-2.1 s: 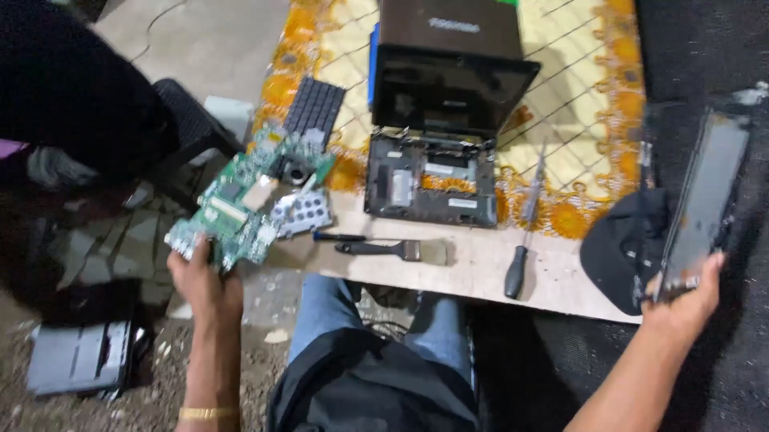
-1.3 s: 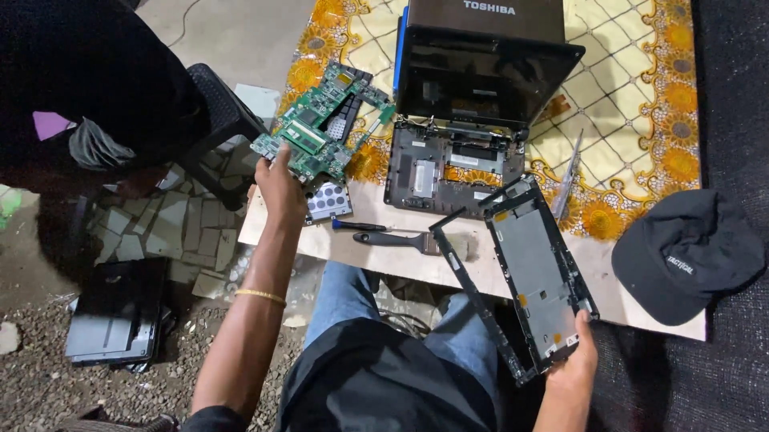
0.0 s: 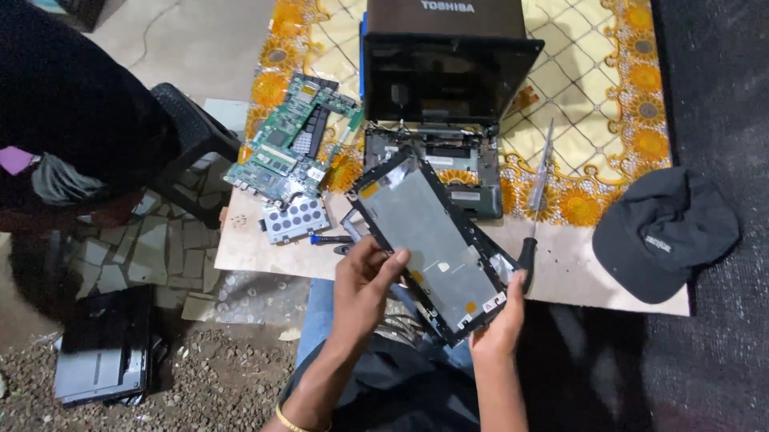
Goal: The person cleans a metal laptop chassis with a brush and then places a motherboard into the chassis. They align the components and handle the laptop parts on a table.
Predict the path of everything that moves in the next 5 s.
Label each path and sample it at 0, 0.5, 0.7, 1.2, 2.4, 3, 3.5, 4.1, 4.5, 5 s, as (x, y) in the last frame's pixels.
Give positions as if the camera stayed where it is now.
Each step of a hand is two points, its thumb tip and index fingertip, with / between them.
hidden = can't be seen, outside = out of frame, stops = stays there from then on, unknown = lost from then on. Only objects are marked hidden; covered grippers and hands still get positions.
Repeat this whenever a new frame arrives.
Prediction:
silver metal chassis plate: (427, 244) (244, 241) (232, 248) (297, 263) (498, 257) (504, 246) (455, 244) (418, 246) (392, 251) (354, 271)
black plastic palmrest frame: (421, 254) (531, 274) (646, 245) (599, 173) (592, 175) stops
black-handled paintbrush: (342, 250) (342, 250) (342, 250) (342, 250) (342, 250) (415, 254) (365, 261) (396, 338) (413, 350) (387, 327)
left hand: (406, 254)/(403, 256) (216, 266)/(202, 291) (204, 272)/(196, 279) (268, 278)/(266, 274) (352, 272)/(350, 249) (370, 275)/(376, 271) (328, 318)/(329, 287) (393, 375)/(397, 340) (406, 395)/(408, 357) (402, 388)/(397, 356)
right hand: (523, 274)/(498, 260) (616, 291)/(623, 299) (730, 310)/(706, 302) (661, 226)/(644, 220) (541, 309)/(547, 296) (546, 289)/(550, 283) (498, 284)/(498, 267) (471, 276)/(466, 276) (481, 259)/(447, 268) (448, 252)/(416, 256)

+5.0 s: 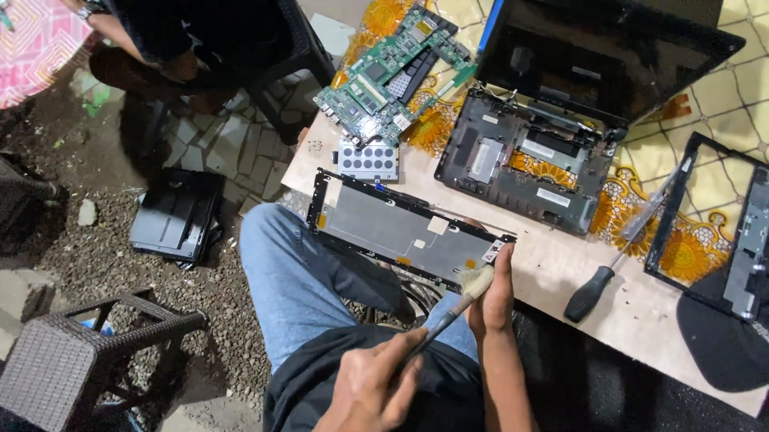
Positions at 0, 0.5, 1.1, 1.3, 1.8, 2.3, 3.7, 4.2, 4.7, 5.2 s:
silver metal chassis plate: (406, 232) (453, 220) (452, 247) (473, 247) (499, 256) (508, 266) (539, 256) (530, 246) stops
black-handled paintbrush: (448, 317) (502, 289) (527, 289) (513, 323) (417, 231) (411, 236) (409, 256) (440, 254) (506, 343) (501, 313)
left hand: (419, 362)/(425, 331) (453, 333)/(473, 307) (470, 321)/(486, 293) (458, 345)/(480, 323) (380, 283)/(384, 253) (370, 282)/(371, 256) (379, 307)/(380, 280) (404, 308)/(408, 276) (453, 374)/(475, 350) (440, 354)/(465, 330)
right hand: (511, 249)/(474, 239) (562, 265)/(525, 221) (591, 312)/(567, 303) (577, 296)/(551, 270) (584, 311)/(569, 283) (564, 309)/(577, 299) (590, 308)/(613, 299) (591, 305)/(596, 288) (622, 318)/(613, 295) (617, 315)/(601, 274)

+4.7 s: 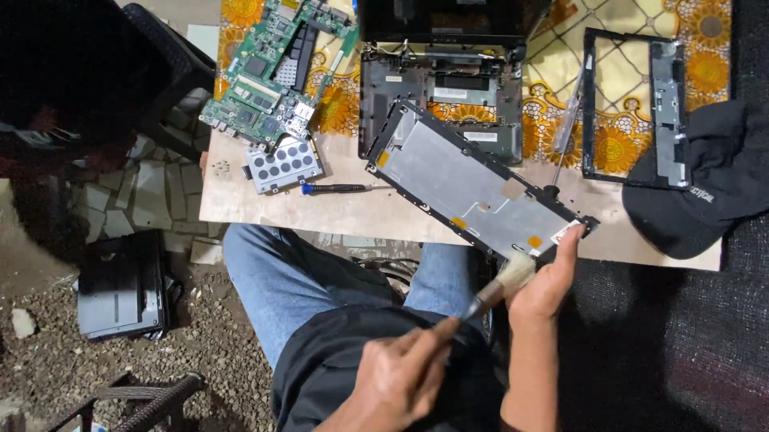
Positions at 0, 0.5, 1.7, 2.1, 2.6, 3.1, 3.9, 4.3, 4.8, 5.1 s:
silver metal chassis plate: (476, 188) (474, 194) (479, 269) (481, 306) (458, 304) (451, 299) (448, 296) (447, 296) (468, 270) (470, 249)
black-handled paintbrush: (481, 304) (465, 278) (374, 275) (426, 353) (436, 316) (451, 329) (417, 333) (401, 346) (396, 373) (428, 402)
left hand: (443, 352)/(456, 321) (424, 338)/(439, 306) (328, 321)/(325, 294) (415, 361)/(421, 345) (434, 350)/(429, 328) (445, 375)/(442, 358) (426, 360)/(412, 353) (415, 362)/(403, 361) (418, 398)/(395, 396) outside/(422, 421)
right hand: (580, 235)/(567, 215) (575, 234)/(550, 200) (578, 283)/(577, 264) (518, 226)/(524, 241) (477, 225)/(482, 232) (462, 208)/(454, 208) (531, 233)/(432, 186) (536, 240)/(440, 204) (538, 216)/(488, 166) (539, 185)/(480, 141)

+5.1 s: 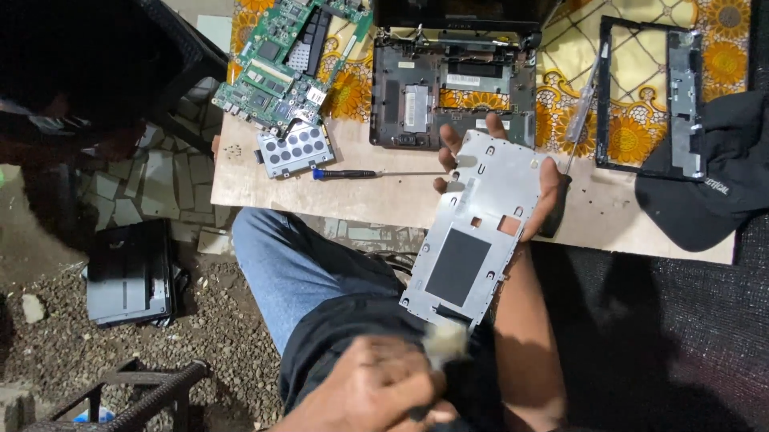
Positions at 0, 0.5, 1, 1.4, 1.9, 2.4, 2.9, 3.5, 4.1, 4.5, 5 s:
green laptop motherboard: (279, 61) (279, 61) (279, 61) (279, 61) (279, 61) (279, 61) (279, 61) (279, 61) (281, 51) (287, 51) (257, 113)
silver metal chassis plate: (477, 230) (476, 243) (596, 275) (578, 238) (485, 187) (399, 218) (352, 214) (497, 203) (457, 235) (444, 235) (417, 226)
black-handled paintbrush: (435, 372) (453, 317) (375, 232) (459, 200) (447, 206) (432, 213) stops
left hand: (454, 409)/(428, 394) (455, 392)/(455, 351) (333, 246)/(342, 249) (423, 197)/(420, 198) (365, 196)/(376, 187) (320, 254)/(323, 240) (288, 264)/(280, 246) (275, 116)/(235, 97) (242, 74)/(235, 70) (248, 65)/(239, 58) (222, 163)/(218, 145)
right hand: (548, 165)/(489, 120) (543, 176)/(486, 127) (678, 208)/(646, 165) (642, 228)/(658, 221) (578, 209)/(582, 197) (634, 190)/(623, 187) (618, 185)/(601, 180) (510, 228)/(530, 236) (468, 236)/(470, 228) (457, 228)/(457, 223) (449, 192)/(439, 185)

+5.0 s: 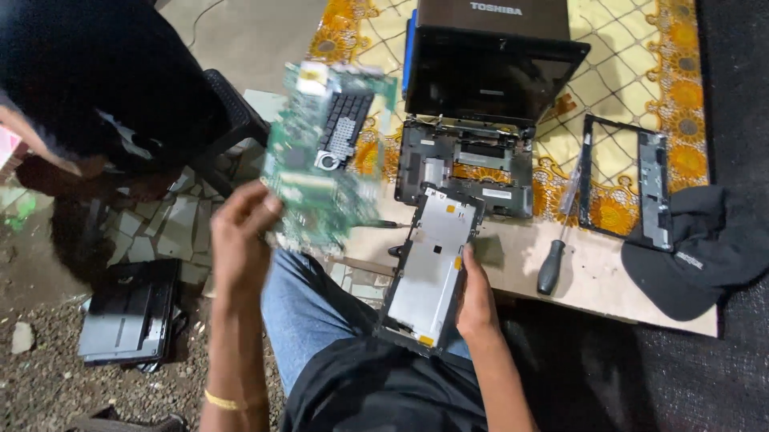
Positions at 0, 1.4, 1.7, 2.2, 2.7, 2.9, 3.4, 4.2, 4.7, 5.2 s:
green laptop motherboard: (315, 162) (408, 254) (451, 219) (410, 250) (419, 244) (419, 247) (420, 243) (420, 244) (410, 252) (412, 253)
silver metal chassis plate: (430, 269) (432, 240) (451, 212) (462, 258) (464, 254) (461, 254) (468, 249) (469, 252) (459, 256) (455, 262)
left hand: (281, 197)/(278, 184) (377, 306)/(359, 284) (377, 292)/(391, 269) (456, 345)/(429, 296) (396, 309)/(379, 289) (393, 308)/(382, 289) (391, 305)/(384, 285) (395, 313)/(389, 298) (401, 319)/(386, 312) (401, 319)/(386, 314)
right hand: (461, 240)/(451, 236) (472, 244)/(467, 238) (472, 265)/(462, 219) (506, 268)/(433, 226) (504, 272)/(445, 220) (510, 273)/(442, 218) (512, 273)/(449, 218) (515, 263)/(452, 215) (474, 255)/(463, 234) (437, 263)/(458, 242)

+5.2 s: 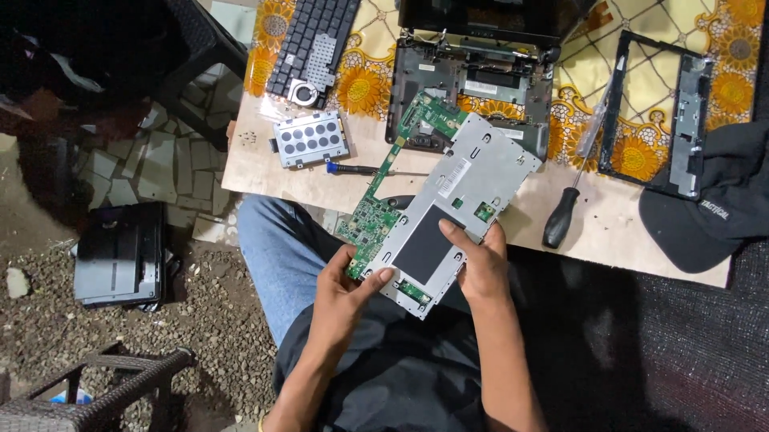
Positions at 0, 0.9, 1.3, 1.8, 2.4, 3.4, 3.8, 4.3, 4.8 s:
green laptop motherboard: (402, 206) (421, 190) (447, 184) (479, 224) (474, 223) (475, 218) (474, 215) (473, 213) (459, 231)
silver metal chassis plate: (452, 216) (452, 208) (453, 210) (451, 179) (447, 176) (443, 177) (442, 178) (439, 179) (414, 167)
left hand: (390, 278)/(374, 272) (401, 277)/(382, 261) (382, 281)/(362, 281) (383, 256)/(372, 252) (386, 235)/(353, 202) (377, 234)/(373, 216) (389, 212)/(376, 191) (392, 214)/(373, 197) (366, 200)/(359, 200)
right hand: (431, 218)/(455, 193) (438, 217)/(466, 194) (522, 215)/(517, 216) (488, 223)/(494, 225) (453, 232)/(479, 234) (461, 233)/(485, 233) (456, 228)/(482, 229) (452, 228)/(477, 228) (497, 198)/(492, 204)

